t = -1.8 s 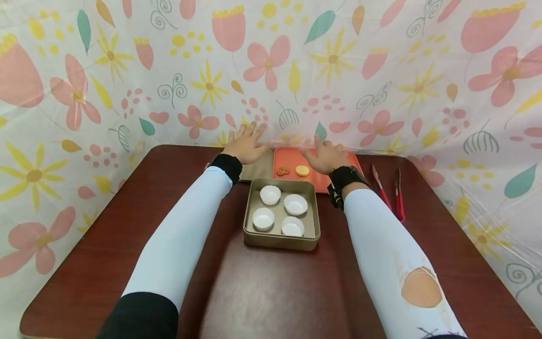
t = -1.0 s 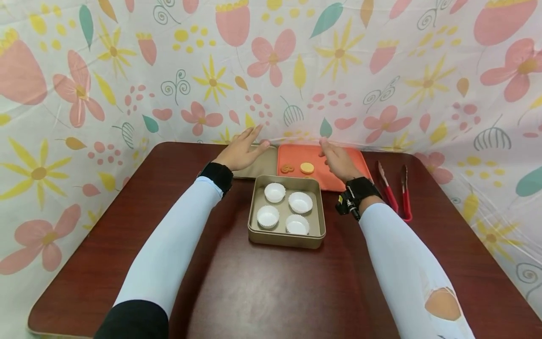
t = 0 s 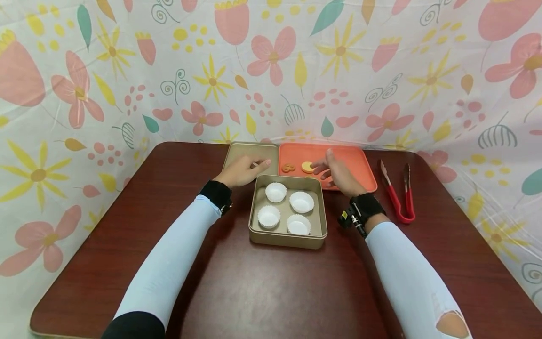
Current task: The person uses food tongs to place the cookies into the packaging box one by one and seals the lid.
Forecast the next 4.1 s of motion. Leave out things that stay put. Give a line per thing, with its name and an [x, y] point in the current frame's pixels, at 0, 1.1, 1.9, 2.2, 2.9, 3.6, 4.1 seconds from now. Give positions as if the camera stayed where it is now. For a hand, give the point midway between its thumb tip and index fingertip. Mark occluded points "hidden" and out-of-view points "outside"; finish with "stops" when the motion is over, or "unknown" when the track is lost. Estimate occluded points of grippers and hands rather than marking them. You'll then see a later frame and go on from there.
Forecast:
square gold tin box with paper cups: [288, 211] [288, 211] [288, 219] [289, 221] [288, 229] stops
left hand: [278, 162] [279, 175] [278, 181] [278, 184] [276, 190] [276, 195] [277, 197]
right hand: [328, 159] [316, 174] [316, 184] [317, 185] [316, 193] stops

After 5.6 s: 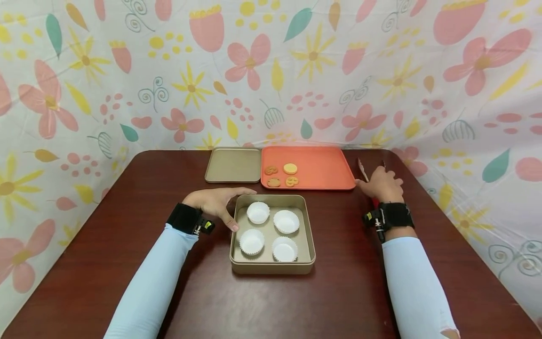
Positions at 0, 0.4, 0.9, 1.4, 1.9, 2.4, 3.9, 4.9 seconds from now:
red-handled metal tongs: [372, 183] [372, 183] [374, 183] [376, 183] [377, 178] [382, 168] [340, 160] [306, 175]
right hand: [376, 175] [381, 183] [378, 195] [382, 195] [385, 189] [390, 177] [351, 169] [322, 183]

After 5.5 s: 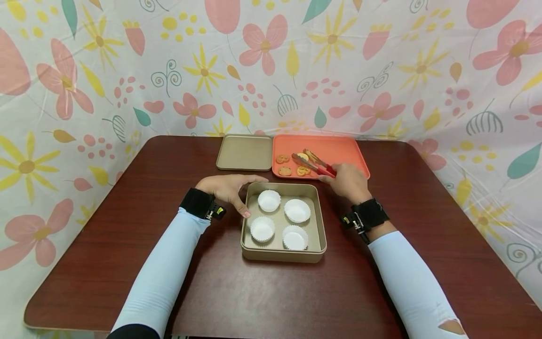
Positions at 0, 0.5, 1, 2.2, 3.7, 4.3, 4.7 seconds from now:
red-handled metal tongs: [319, 167] [321, 162] [328, 150] [310, 177] [298, 194] stops
round yellow cookie: [302, 156] [304, 151] [304, 135] [274, 169] [267, 195] [265, 203] [266, 203]
right hand: [333, 175] [337, 174] [343, 162] [336, 192] [315, 204] [312, 205] [319, 204]

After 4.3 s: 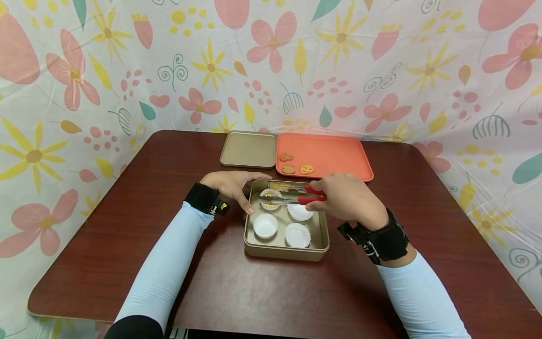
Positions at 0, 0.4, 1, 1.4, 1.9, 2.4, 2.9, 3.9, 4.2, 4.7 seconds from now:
red-handled metal tongs: [302, 193] [304, 191] [308, 167] [314, 160] [321, 157] [326, 160] [330, 168] stops
right hand: [318, 204] [325, 203] [329, 181] [332, 171] [337, 163] [343, 172] [348, 180] stops

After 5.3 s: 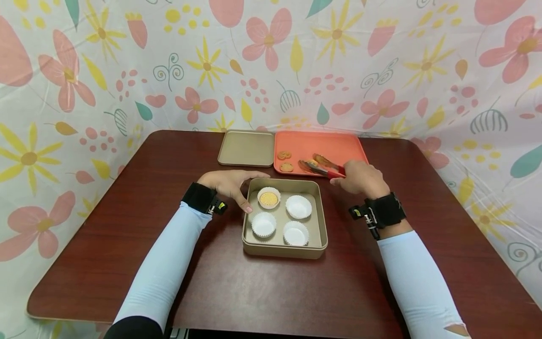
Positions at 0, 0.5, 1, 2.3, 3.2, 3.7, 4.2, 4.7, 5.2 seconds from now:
red-handled metal tongs: [329, 169] [328, 169] [329, 169] [330, 167] [340, 156] [345, 164] [341, 181] [338, 190] [329, 198]
yellow pretzel-shaped cookie: [312, 164] [312, 163] [312, 163] [308, 155] [312, 140] [309, 148] [300, 172] [297, 183] [294, 202]
right hand: [346, 181] [346, 181] [345, 179] [346, 179] [355, 170] [365, 177] [365, 194] [359, 199] [347, 204]

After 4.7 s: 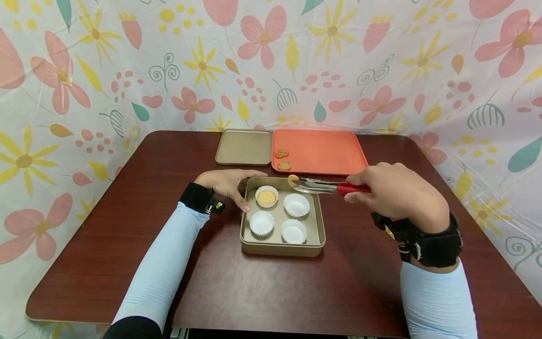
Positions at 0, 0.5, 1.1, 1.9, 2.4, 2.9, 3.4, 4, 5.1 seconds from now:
red-handled metal tongs: [334, 187] [325, 195] [325, 196] [322, 175] [318, 155] [309, 146] [308, 143] [306, 147] [304, 159]
yellow pretzel-shaped cookie: [293, 181] [291, 200] stops
right hand: [355, 195] [344, 200] [343, 203] [347, 187] [341, 169] [333, 163] [331, 158] [325, 161] [323, 171]

